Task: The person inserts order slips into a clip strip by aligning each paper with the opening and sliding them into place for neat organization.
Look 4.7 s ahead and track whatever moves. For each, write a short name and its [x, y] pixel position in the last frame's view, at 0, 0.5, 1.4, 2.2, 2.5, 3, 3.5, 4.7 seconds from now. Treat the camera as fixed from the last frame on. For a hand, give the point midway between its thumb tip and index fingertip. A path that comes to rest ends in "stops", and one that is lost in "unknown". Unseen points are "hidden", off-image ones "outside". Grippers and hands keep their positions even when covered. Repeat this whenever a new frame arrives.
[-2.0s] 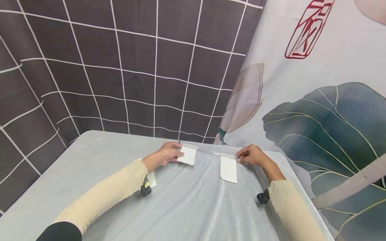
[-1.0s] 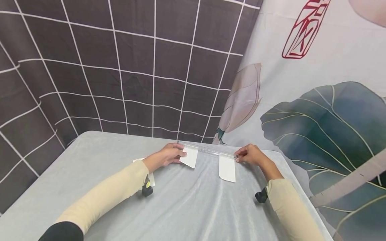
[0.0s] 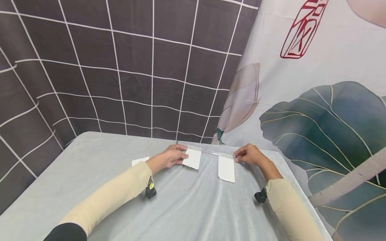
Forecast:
white paper order slip: [192, 159] [195, 159] [202, 161] [207, 163] stops
left hand: [190, 154] [193, 155] [199, 157] [205, 158] [206, 157] [205, 157] [199, 159] [181, 161]

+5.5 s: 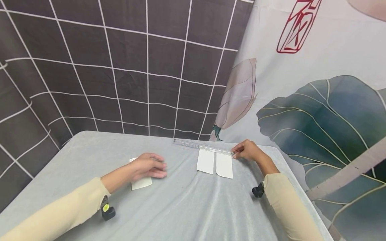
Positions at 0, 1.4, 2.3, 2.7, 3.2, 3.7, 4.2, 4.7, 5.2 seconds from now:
white paper order slip: [141, 175] [143, 175] [143, 174] [144, 174] [144, 172] [145, 168] [146, 167] [149, 164] [154, 162]
left hand: [166, 165] [137, 170] [136, 170] [137, 170] [137, 170] [137, 166] [139, 164] [142, 161] [148, 159]

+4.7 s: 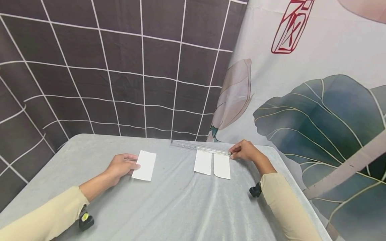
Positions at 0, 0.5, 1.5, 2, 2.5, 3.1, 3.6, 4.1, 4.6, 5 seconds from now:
white paper order slip: [145, 166] [151, 163] [162, 157] [164, 155] [167, 154] [168, 154] [170, 155] [172, 155] [175, 155] [178, 155]
left hand: [139, 163] [145, 160] [158, 153] [160, 151] [163, 150] [164, 151] [167, 151] [170, 151] [173, 151] [175, 152]

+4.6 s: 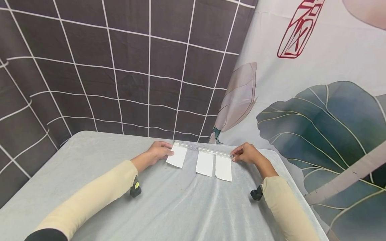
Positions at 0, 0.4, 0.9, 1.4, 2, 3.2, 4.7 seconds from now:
white paper order slip: [205, 163] [205, 163] [205, 163] [205, 163] [205, 163] [205, 163] [185, 159]
white paper order slip: [177, 155] [180, 156] [183, 157] [184, 158] [185, 159] [185, 159] [164, 158]
clear plastic clip strip: [203, 150] [203, 150] [204, 150] [203, 150] [204, 150] [203, 149] [182, 146]
white paper order slip: [223, 167] [223, 167] [223, 167] [223, 167] [223, 167] [223, 168] [203, 161]
left hand: [175, 152] [177, 152] [180, 153] [182, 153] [180, 151] [177, 144] [154, 145]
right hand: [235, 159] [235, 159] [235, 159] [235, 159] [235, 159] [235, 157] [212, 150]

